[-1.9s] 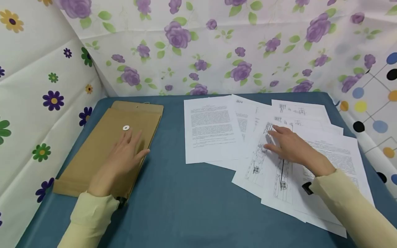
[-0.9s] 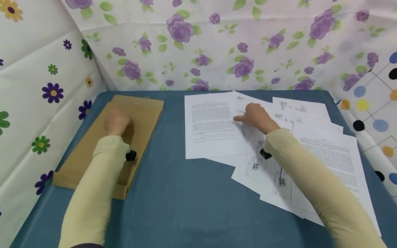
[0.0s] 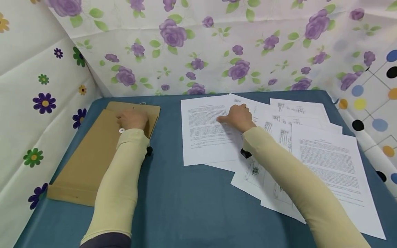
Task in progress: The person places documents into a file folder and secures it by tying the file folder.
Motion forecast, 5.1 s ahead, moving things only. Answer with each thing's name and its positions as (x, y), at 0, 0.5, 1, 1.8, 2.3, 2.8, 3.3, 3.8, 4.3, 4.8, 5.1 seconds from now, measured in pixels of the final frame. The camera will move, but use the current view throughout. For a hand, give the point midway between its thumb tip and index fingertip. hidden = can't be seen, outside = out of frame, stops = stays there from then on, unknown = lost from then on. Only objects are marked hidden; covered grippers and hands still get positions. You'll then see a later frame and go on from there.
brown kraft file folder: (105, 152) (105, 151) (105, 150) (117, 153) (128, 145) (138, 145) (135, 151) (134, 152) (131, 148) (134, 146) (134, 146)
white printed text sheet: (210, 128) (209, 127) (209, 126) (221, 132) (234, 135) (242, 134) (246, 140) (248, 142) (251, 143) (248, 114) (236, 119)
left hand: (135, 116) (137, 116) (136, 115) (152, 125) (165, 130) (172, 143) (170, 152) (171, 150) (165, 142) (166, 139) (166, 136)
right hand: (222, 119) (220, 116) (222, 113) (237, 120) (252, 123) (261, 124) (273, 119) (272, 120) (278, 121) (284, 106) (271, 107)

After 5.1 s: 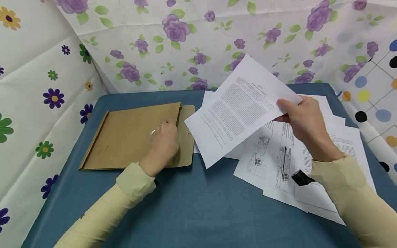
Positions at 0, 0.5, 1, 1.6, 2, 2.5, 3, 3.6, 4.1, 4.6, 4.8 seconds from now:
white printed text sheet: (239, 110) (230, 104) (218, 116) (217, 127) (217, 125) (202, 129) (192, 130) (187, 129) (184, 129) (182, 121) hidden
right hand: (273, 99) (258, 98) (243, 114) (243, 122) (239, 123) (217, 128) (199, 137) (187, 140) (183, 137) (178, 136) (178, 135)

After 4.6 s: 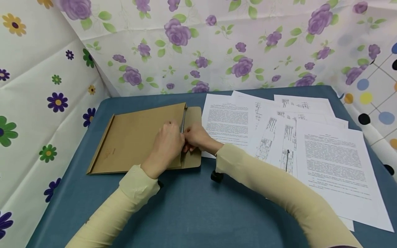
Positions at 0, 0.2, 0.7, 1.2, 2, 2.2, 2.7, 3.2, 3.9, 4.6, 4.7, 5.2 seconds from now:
white printed text sheet: (228, 125) (228, 125) (228, 125) (228, 125) (228, 125) (228, 125) (219, 117) (215, 116) (217, 116) (235, 109) (241, 106) (258, 99)
right hand: (179, 139) (179, 138) (185, 133) (220, 109) (237, 101) (236, 102) (234, 104) (235, 102) (235, 93) (257, 78) (263, 76) (288, 80)

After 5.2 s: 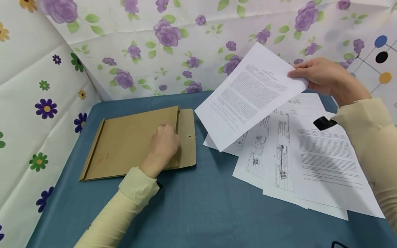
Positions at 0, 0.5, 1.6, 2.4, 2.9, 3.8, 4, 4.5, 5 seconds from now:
white printed text sheet: (249, 95) (231, 109) (217, 124) (212, 128) (205, 129) (197, 131) (192, 132) (184, 134) (181, 136)
right hand: (278, 76) (259, 97) (242, 124) (235, 133) (226, 133) (211, 135) (201, 137) (182, 140) (183, 139)

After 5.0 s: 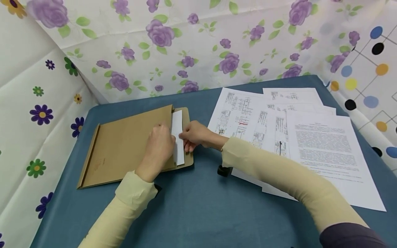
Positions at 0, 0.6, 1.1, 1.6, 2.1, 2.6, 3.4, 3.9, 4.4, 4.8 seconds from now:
white printed text sheet: (178, 136) (174, 135) (172, 127) hidden hidden hidden hidden hidden hidden hidden
right hand: (180, 140) (172, 141) (171, 142) (178, 140) (217, 129) (268, 118) (303, 121) (302, 125) (305, 125) (308, 118)

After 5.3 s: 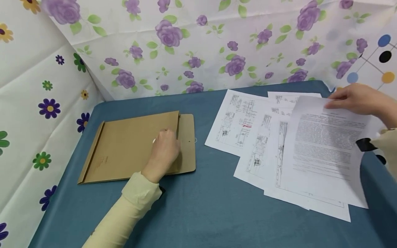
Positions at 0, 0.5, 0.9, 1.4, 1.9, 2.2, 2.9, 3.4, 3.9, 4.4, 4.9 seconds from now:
white printed text sheet: (328, 146) (317, 129) (289, 106) (247, 116) (226, 126) (221, 130) (219, 136) (217, 135) (204, 139) (194, 146) (188, 140)
right hand: (321, 105) (330, 86) (320, 80) (277, 101) (257, 113) (252, 120) (248, 127) (247, 127) (230, 128) (223, 144) (205, 137)

